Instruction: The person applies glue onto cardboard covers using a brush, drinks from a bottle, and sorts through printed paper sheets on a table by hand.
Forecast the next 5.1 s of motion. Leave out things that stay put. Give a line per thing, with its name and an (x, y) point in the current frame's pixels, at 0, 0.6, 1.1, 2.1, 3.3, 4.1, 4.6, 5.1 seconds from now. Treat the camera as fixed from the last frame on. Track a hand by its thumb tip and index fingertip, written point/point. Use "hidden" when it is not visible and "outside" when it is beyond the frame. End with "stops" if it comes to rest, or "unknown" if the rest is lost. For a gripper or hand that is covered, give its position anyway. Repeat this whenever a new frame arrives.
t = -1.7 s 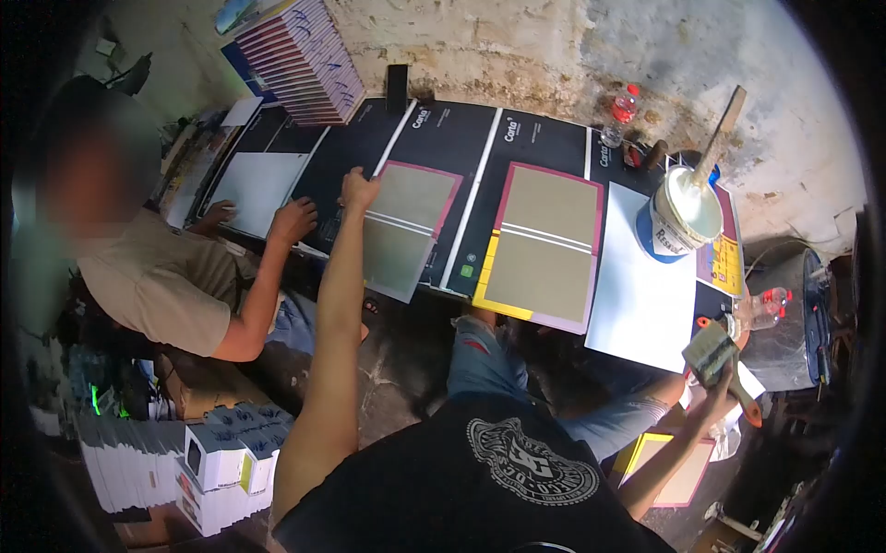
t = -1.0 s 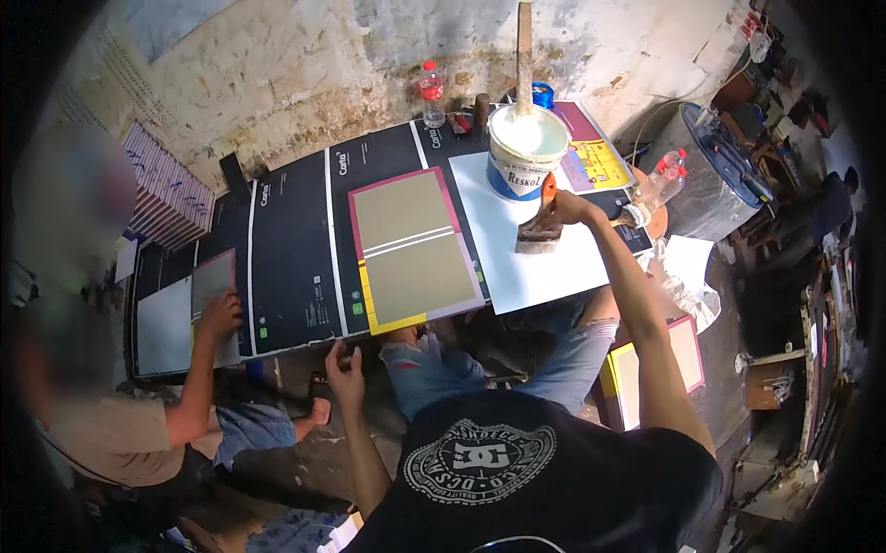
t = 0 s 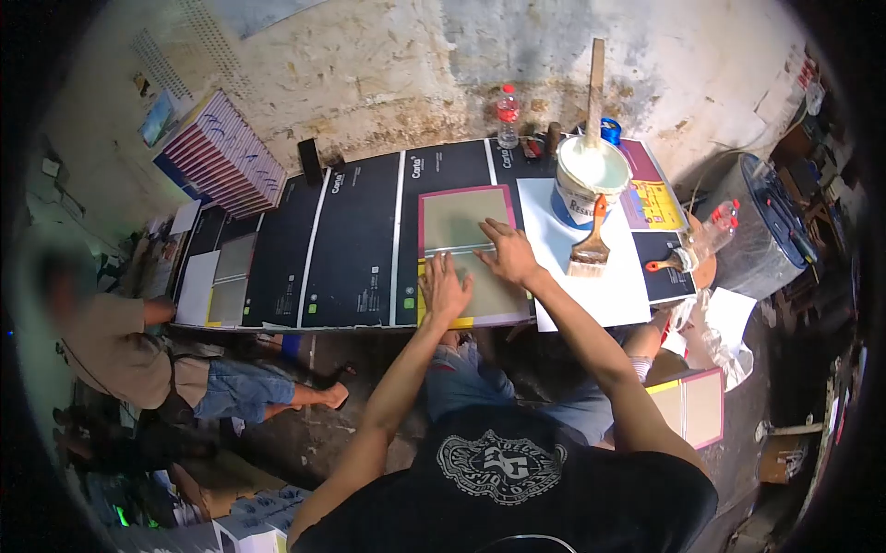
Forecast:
left hand: (471, 277)/(446, 251) (469, 282)/(443, 261) (471, 280)/(451, 267) (488, 323)/(476, 280) (427, 281)/(459, 316) (475, 297)/(458, 287) (403, 283)/(422, 289) (440, 241)/(436, 257)
right hand: (481, 254)/(485, 222) (446, 228)/(465, 198) (458, 243)/(468, 221) (500, 319)/(485, 275) (566, 224)/(503, 207) (487, 247)/(486, 236) (574, 251)/(557, 232) (585, 265)/(560, 254)

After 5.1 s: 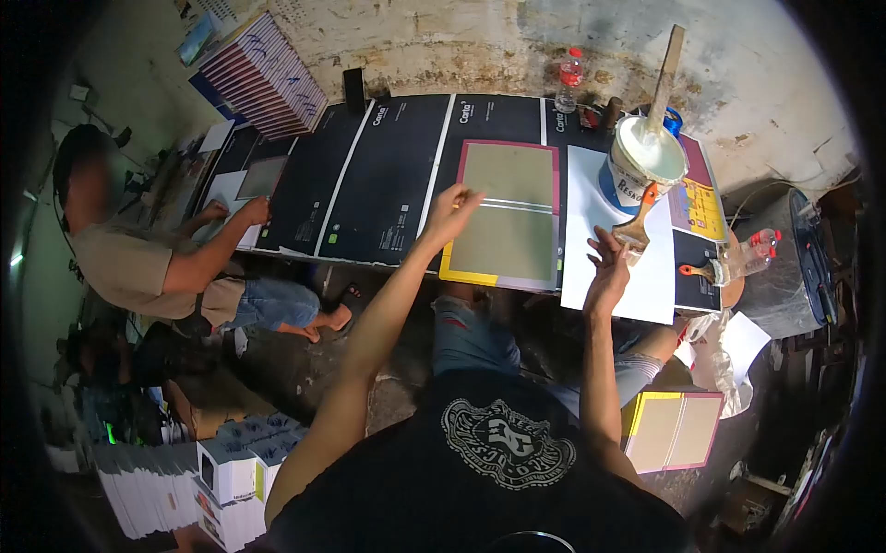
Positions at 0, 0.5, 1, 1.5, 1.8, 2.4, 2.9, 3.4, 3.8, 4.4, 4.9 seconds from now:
left hand: (481, 189)/(472, 206) (500, 203)/(469, 170) (507, 203)/(495, 184) (508, 196)/(481, 154) (448, 152)/(479, 189) (548, 256)/(557, 211) (471, 132)/(513, 134) (537, 234)/(568, 211) (478, 178)/(525, 166) (576, 258)/(576, 282) (542, 213)/(528, 168)
right hand: (626, 249)/(602, 231) (634, 315)/(614, 299) (606, 315)/(583, 301) (625, 326)/(605, 310) (674, 270)/(657, 237) (589, 207)/(558, 171) (622, 255)/(533, 248) (646, 231)/(609, 183) (535, 280)/(527, 224) (634, 210)/(609, 182) (571, 255)/(541, 216)

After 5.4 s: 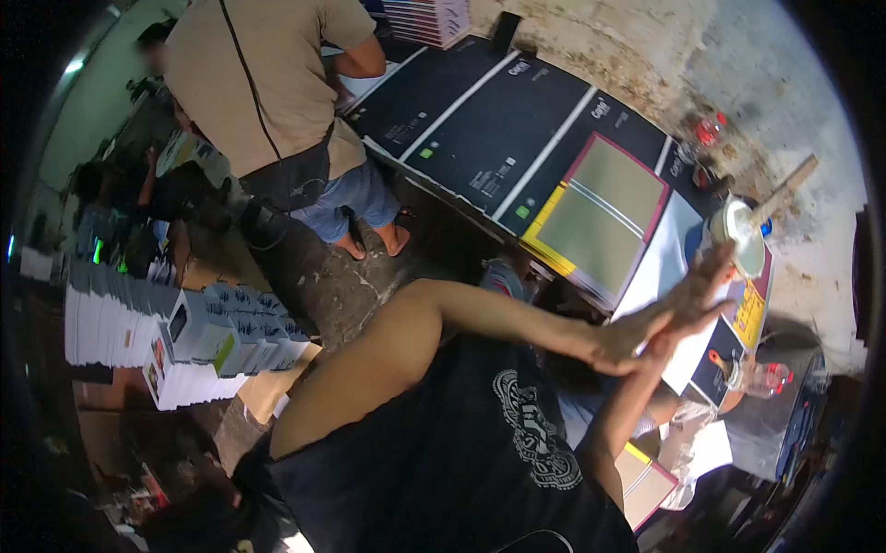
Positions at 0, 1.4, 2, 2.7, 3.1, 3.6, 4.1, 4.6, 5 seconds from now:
left hand: (659, 367)/(688, 297) (664, 331)/(657, 239) (499, 138)/(499, 137) (490, 135)/(502, 151) (500, 156)/(491, 147) (506, 172)/(492, 158) stops
right hand: (732, 307)/(731, 250) (681, 282)/(696, 228) (592, 283)/(589, 262) (578, 262)/(570, 252) (475, 308)/(433, 298) (514, 321)/(439, 298) unknown

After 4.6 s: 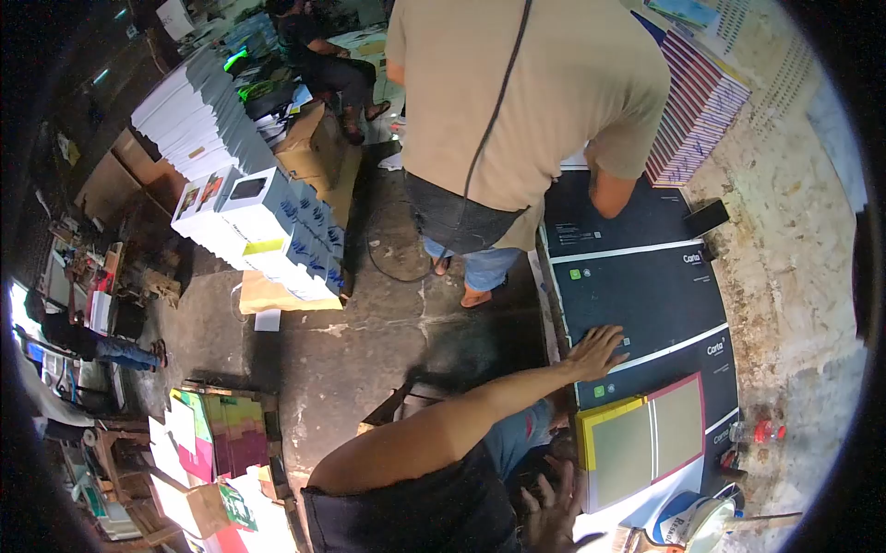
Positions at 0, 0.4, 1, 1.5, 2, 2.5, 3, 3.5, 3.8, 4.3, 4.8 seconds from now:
clear water bottle with red cap and label: (757, 431) (757, 431) (757, 431) (757, 431) (757, 431) (757, 431) (757, 431) (757, 431) (757, 431) (753, 436) (774, 441)
left hand: (623, 356)/(621, 335) (624, 357)/(621, 333) (625, 354)/(621, 332) (623, 355)/(621, 334) (618, 355)/(617, 334) (540, 470)/(549, 457) (588, 455)/(600, 442) (560, 460)/(566, 453) (741, 445)/(740, 445) (769, 449)/(784, 433) (792, 448)/(802, 441)
right hand: (603, 533)/(592, 468) outside/(622, 493) (635, 539)/(599, 491) (609, 534)/(577, 487) (554, 520)/(566, 488) (517, 524)/(533, 516) outside outside outside outside outside

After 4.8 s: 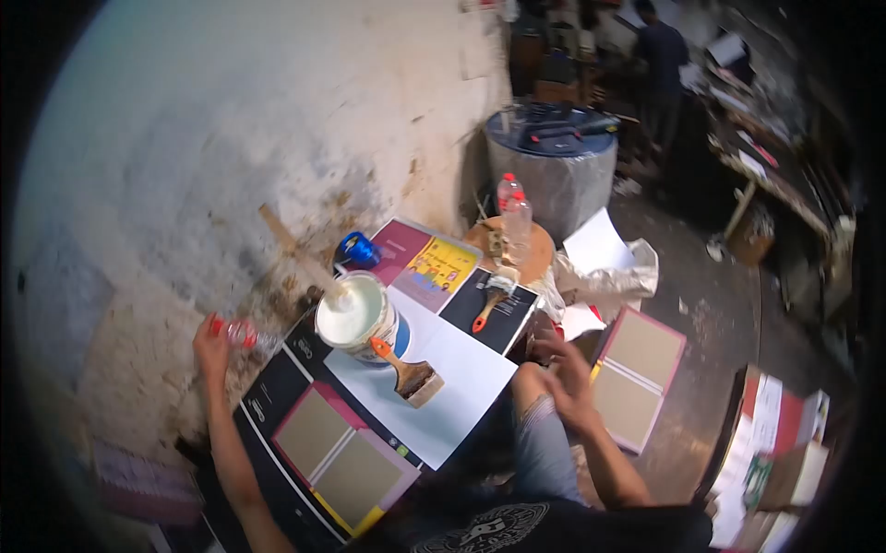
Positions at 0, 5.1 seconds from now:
clear water bottle with red cap and label: (245, 335) outside
left hand: (224, 325)/(216, 314) outside/(289, 540)
right hand: (538, 375)/(549, 337) outside

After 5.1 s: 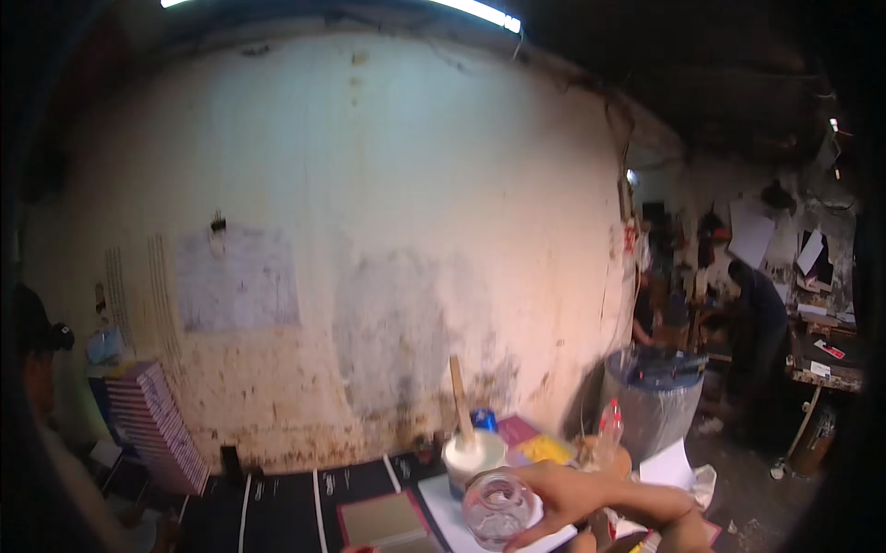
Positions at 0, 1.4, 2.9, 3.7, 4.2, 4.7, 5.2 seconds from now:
clear water bottle with red cap and label: (498, 506) outside (388, 412) (399, 432) stops
left hand: outside/(374, 547) outside outside outside outside outside outside
right hand: (503, 552)/(473, 500) outside (381, 418)/(391, 407) (389, 451)/(399, 439) (450, 539)/(453, 514) outside/(405, 541) outside/(365, 542)

